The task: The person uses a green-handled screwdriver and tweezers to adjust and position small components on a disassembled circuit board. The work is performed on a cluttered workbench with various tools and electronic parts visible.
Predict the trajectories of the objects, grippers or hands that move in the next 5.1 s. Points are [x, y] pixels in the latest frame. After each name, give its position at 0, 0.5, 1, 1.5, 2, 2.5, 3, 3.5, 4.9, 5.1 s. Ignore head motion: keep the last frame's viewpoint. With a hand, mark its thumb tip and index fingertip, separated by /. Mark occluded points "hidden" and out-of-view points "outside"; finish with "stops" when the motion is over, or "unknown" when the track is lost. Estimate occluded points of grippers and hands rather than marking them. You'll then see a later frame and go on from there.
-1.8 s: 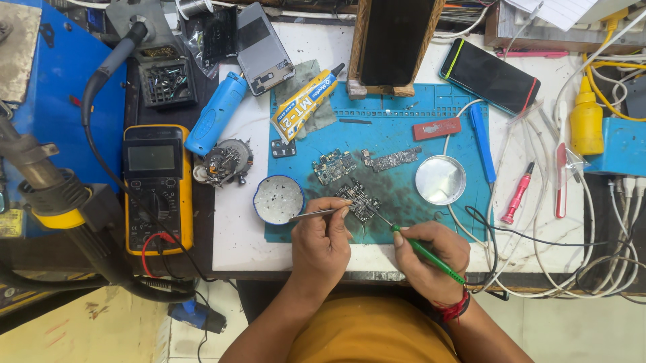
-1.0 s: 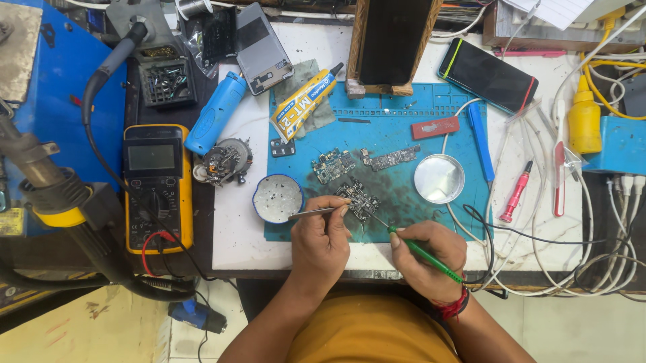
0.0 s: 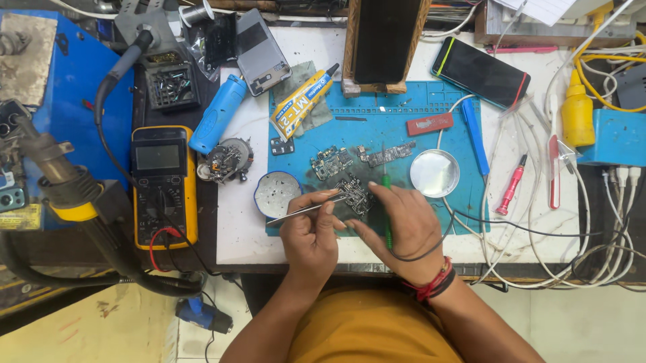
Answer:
green-handled screwdriver: [388, 202] [397, 191] [416, 244] [412, 242] [410, 241] [408, 242] [406, 243] [403, 245] stops
right hand: [359, 224]/[374, 184] [383, 197]/[382, 175] [403, 234]/[407, 225] [395, 230]/[403, 226] [394, 231]/[401, 226] [392, 232]/[400, 228] [389, 234]/[396, 229] [386, 238]/[395, 231] stops

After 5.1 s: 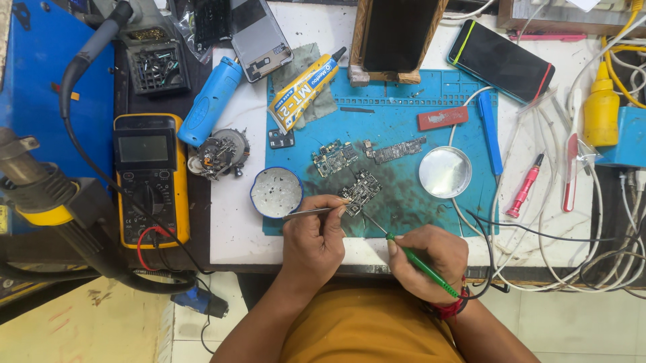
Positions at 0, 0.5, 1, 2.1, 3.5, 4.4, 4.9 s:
green-handled screwdriver: [409, 255] [423, 254] [384, 211] [413, 206] [422, 240] stops
metal tweezers: [315, 211] [315, 209] [317, 210] [311, 214] [318, 213] [263, 235] [247, 219]
small black circuit board: [360, 192] [360, 192] [357, 196] [347, 191] stops
left hand: [341, 207]/[338, 204] [341, 207]/[337, 203] [342, 208]/[339, 203] [342, 209]/[339, 200] [345, 208]/[342, 202] [290, 221]/[281, 214] [269, 207]/[262, 201]
right hand: [390, 244]/[401, 240] [402, 242]/[404, 232] [357, 230]/[370, 191] [391, 216]/[409, 184] [406, 233]/[412, 228] stops

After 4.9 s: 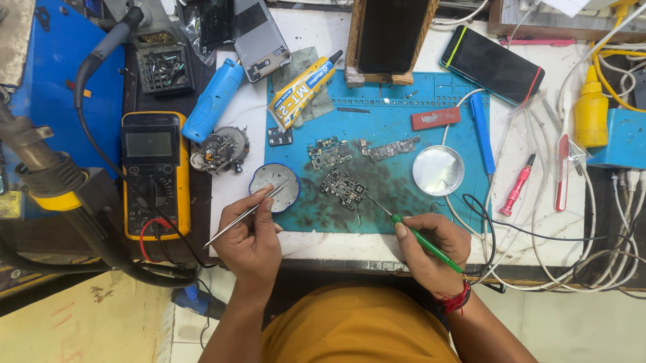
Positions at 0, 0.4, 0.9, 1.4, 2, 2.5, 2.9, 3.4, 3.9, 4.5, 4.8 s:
metal tweezers: [247, 214] [243, 217] [279, 224] [319, 210] stops
left hand: [269, 203]/[262, 197] [268, 205]/[262, 199] [306, 215]/[299, 210] [344, 205]/[343, 199] stops

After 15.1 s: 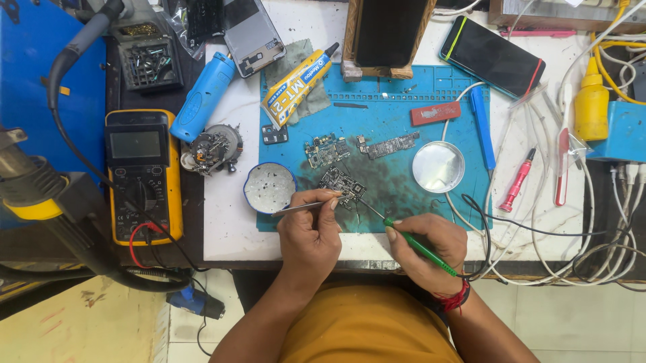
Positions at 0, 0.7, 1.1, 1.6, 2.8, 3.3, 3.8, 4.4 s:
green-handled screwdriver: [408, 237] [407, 239] [423, 236] [377, 220] [414, 233] [409, 240] stops
metal tweezers: [307, 206] [306, 208] [306, 208] [287, 269] [297, 224] [309, 229] stops
small black circuit board: [342, 186] [342, 186] [342, 186] [340, 199] [363, 201] stops
left hand: [334, 201]/[329, 196] [334, 202]/[328, 197] [332, 204]/[326, 197] [314, 250]/[307, 237] [323, 218]/[317, 211] [334, 219]/[329, 214] stops
right hand: [391, 231]/[398, 226] [392, 231]/[397, 226] [401, 226]/[401, 214] [355, 232]/[364, 200] [403, 233]/[412, 207] [394, 234]/[402, 228] stops

